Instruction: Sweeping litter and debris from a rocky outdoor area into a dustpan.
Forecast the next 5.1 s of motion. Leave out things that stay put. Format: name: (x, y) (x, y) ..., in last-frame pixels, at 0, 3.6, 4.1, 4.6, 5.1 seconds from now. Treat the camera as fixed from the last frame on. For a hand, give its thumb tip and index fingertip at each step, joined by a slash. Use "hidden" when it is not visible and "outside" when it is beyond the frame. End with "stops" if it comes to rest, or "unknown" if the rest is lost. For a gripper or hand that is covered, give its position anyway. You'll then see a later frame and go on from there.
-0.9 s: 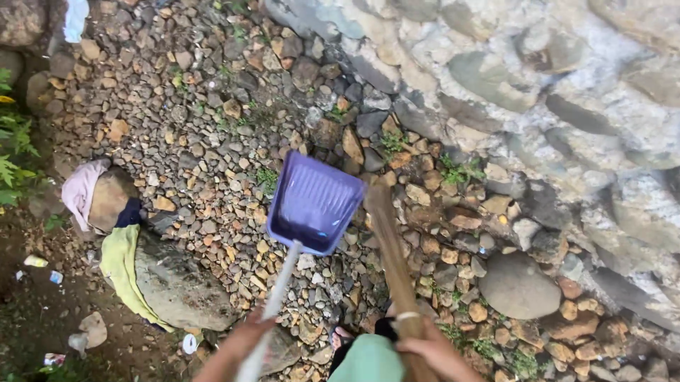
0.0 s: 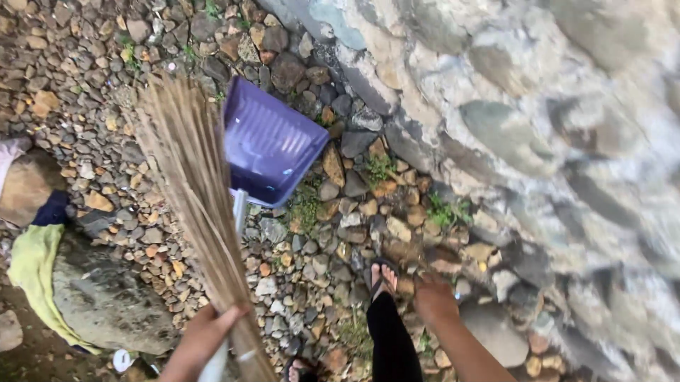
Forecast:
purple dustpan with long white handle: (268, 145) (250, 189) (206, 251) (226, 352) outside
brown stick broom: (202, 218) (251, 259) (251, 219) (396, 317) outside
clump of small green weeds: (446, 210) hidden (266, 237) (271, 328) (302, 350)
left hand: (247, 303)/(240, 305) (287, 324)/(281, 327) outside outside outside

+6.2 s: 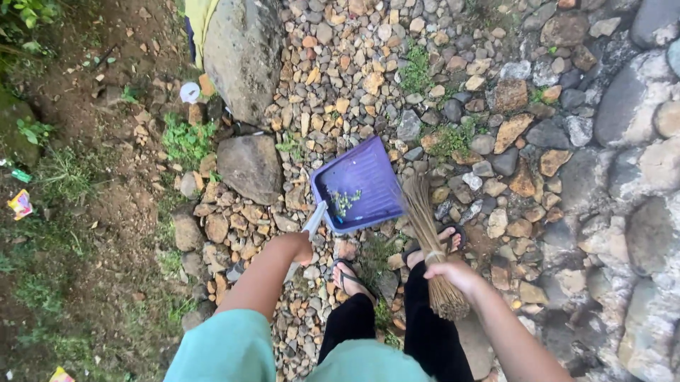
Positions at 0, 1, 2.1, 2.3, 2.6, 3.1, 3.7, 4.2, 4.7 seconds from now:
purple dustpan with long white handle: (357, 188) (283, 215) (249, 170) (248, 172) (248, 160) (259, 144) (252, 151) (258, 160) (208, 182)
brown stick broom: (429, 242) (386, 167) (343, 188) (374, 163) (373, 120) (369, 103) (361, 149) (324, 157) (271, 158)
clump of small green weeds: (343, 202) (278, 235) (244, 189) (244, 190) (244, 177) (258, 161) (253, 171) (259, 174) (213, 201)
left hand: (301, 261)/(304, 233) (267, 319)/(259, 292) (261, 236)/(239, 223) (259, 230)/(236, 225) (255, 212)/(237, 207) (269, 189)/(255, 186) (254, 189)/(240, 187) (257, 204)/(246, 204) (217, 306)/(208, 303)
right hand: (432, 282)/(433, 273) (404, 218)/(409, 202) (388, 205)/(384, 189) (416, 189)/(411, 170) (403, 151)/(407, 140) (405, 139)/(403, 119) (409, 148)/(395, 138) (367, 176)/(360, 159) unknown

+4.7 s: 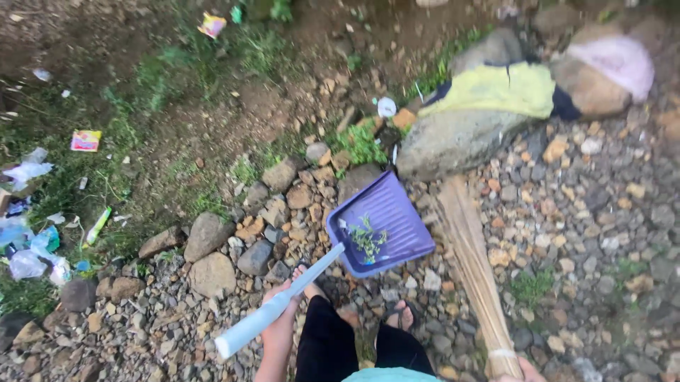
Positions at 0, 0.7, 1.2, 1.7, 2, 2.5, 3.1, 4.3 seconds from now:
purple dustpan with long white handle: (378, 226) (213, 125) (234, 37) outside outside outside outside (388, 7)
brown stick broom: (419, 253) (386, 202) (378, 141) (364, 123) (330, 101) (332, 107) (329, 86) (328, 76)
clump of small green weeds: (367, 238) (201, 140) (221, 51) outside outside outside outside outside
left hand: (297, 297)/(290, 285) (146, 173)/(138, 163) (153, 65)/(146, 55) outside outside outside outside outside

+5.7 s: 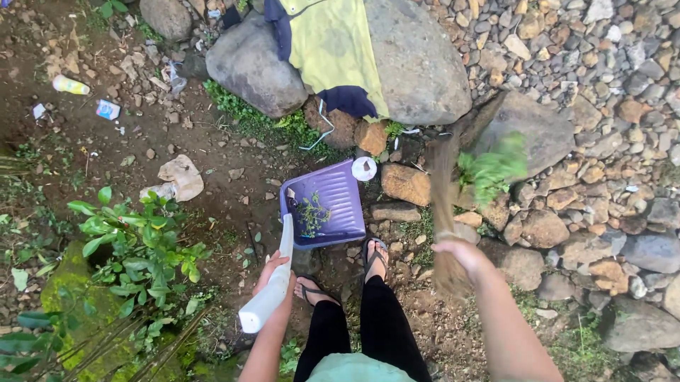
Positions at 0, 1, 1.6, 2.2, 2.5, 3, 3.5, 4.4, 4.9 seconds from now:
purple dustpan with long white handle: (322, 206) (322, 201) (323, 196) (280, 205) (261, 216) (250, 229) (250, 223) (243, 229) (234, 228)
brown stick broom: (445, 215) (426, 210) (391, 232) (400, 268) (360, 239) (358, 253) (354, 232) (315, 156) (339, 172)
clear plastic cup with white lid: (363, 169) (363, 169) (363, 169) (363, 169) (349, 166) (339, 168) (329, 156) (286, 145) (276, 141)
clump of small green weeds: (312, 215) (312, 210) (315, 204) (273, 217) (255, 230) (246, 242) (244, 236) (239, 243) (231, 242)
left hand: (293, 274)/(287, 259) (297, 265)/(291, 250) (307, 251)/(300, 236) (251, 289)/(239, 278) (230, 306)/(216, 295) (220, 320)/(207, 310) (223, 318)/(209, 309) (223, 325)/(211, 318) (229, 318)/(217, 311)
right hand: (432, 248)/(442, 239) (416, 252)/(429, 233) (392, 279)/(408, 254) (404, 313)/(414, 290) (347, 272)/(355, 264) (351, 289)/(356, 276) (351, 266)/(367, 248) (338, 197)/(346, 172) (361, 199)/(366, 189)

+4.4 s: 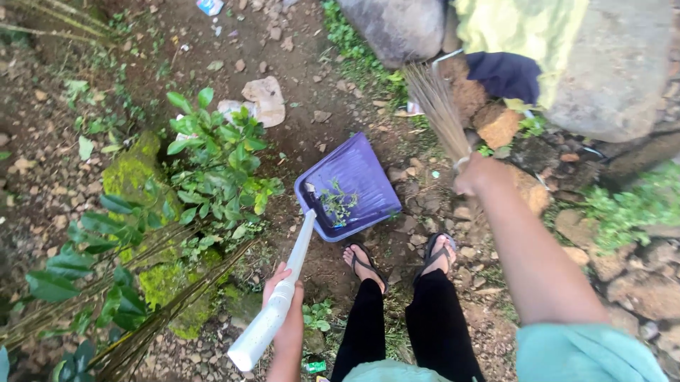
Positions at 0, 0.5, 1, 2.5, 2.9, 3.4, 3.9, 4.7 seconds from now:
purple dustpan with long white handle: (346, 189) (337, 185) (355, 179) (356, 187) (354, 190) (348, 191) (342, 188) (353, 166)
brown stick broom: (448, 133) (465, 160) (490, 237) (480, 205) (422, 197) (409, 163) (488, 253) (398, 245)
clear plastic cup with white lid: (414, 107) (412, 100) (408, 126) (408, 126) (408, 126) (408, 126) (408, 126) (381, 125)
light blue plastic strip: (441, 62) (441, 62) (441, 62) (441, 62) (405, 91) (394, 101) (394, 101) (351, 105)
clump of small green weeds: (338, 203) (330, 198) (346, 191) (347, 199) (345, 202) (339, 203) (332, 200) (341, 182)
left hand: (300, 284)/(290, 272) (308, 279)/(298, 267) (319, 272)/(310, 259) (323, 277)/(314, 263) (320, 280)/(312, 265) (312, 280)/(304, 267) (310, 271)/(301, 257) (302, 200)/(296, 190)
right hand: (460, 190)/(476, 164) (485, 201)/(488, 190) (511, 289)/(519, 250) (487, 265)/(511, 225) (418, 238)/(438, 204) (429, 215)/(439, 187) (498, 307)/(516, 276) (439, 298)/(433, 260)

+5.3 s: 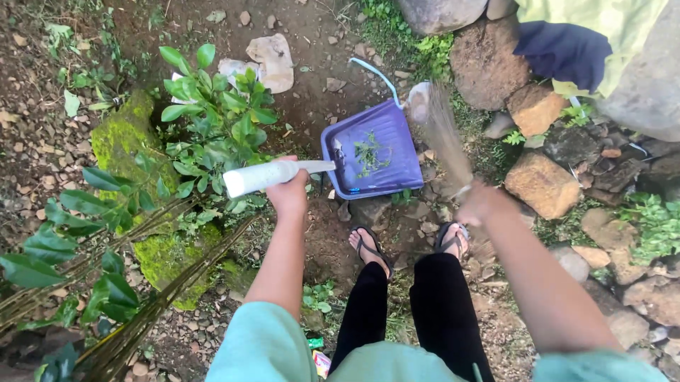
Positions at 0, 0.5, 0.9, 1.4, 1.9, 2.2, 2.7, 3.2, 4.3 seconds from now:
purple dustpan with long white handle: (372, 151) (371, 141) (385, 139) (469, 181) (539, 183) (539, 185) (554, 187) (545, 182) (511, 171)
brown stick broom: (452, 159) (445, 251) (491, 258) (607, 265) (611, 265) (677, 323) outside outside (668, 252)
clear plastic cup with white lid: (420, 102) (359, 137) (374, 133) (453, 165) (516, 170) (517, 168) (525, 173) (517, 169) (486, 158)
light blue plastic strip: (382, 80) (343, 123) (350, 136) (435, 148) (485, 158) (480, 159) (482, 164) (476, 161) (458, 154)
clump of small green weeds: (370, 155) (349, 164) (362, 165) (435, 197) (503, 203) (506, 204) (520, 210) (511, 207) (482, 194)
left hand: (305, 173)/(295, 159) (300, 174)/(285, 163) (283, 205)/(268, 194) (376, 217)/(368, 204) (432, 217)/(424, 203) (436, 228)/(429, 213) (434, 236)/(420, 220) (435, 234)/(424, 220) (428, 197)/(418, 186)
right hand: (464, 217)/(480, 187) (485, 317)/(480, 264) (509, 372)/(537, 323) (610, 307)/(591, 309) (585, 316)/(585, 289) outside/(654, 347) outside outside/(679, 322) (654, 321)/(676, 279)

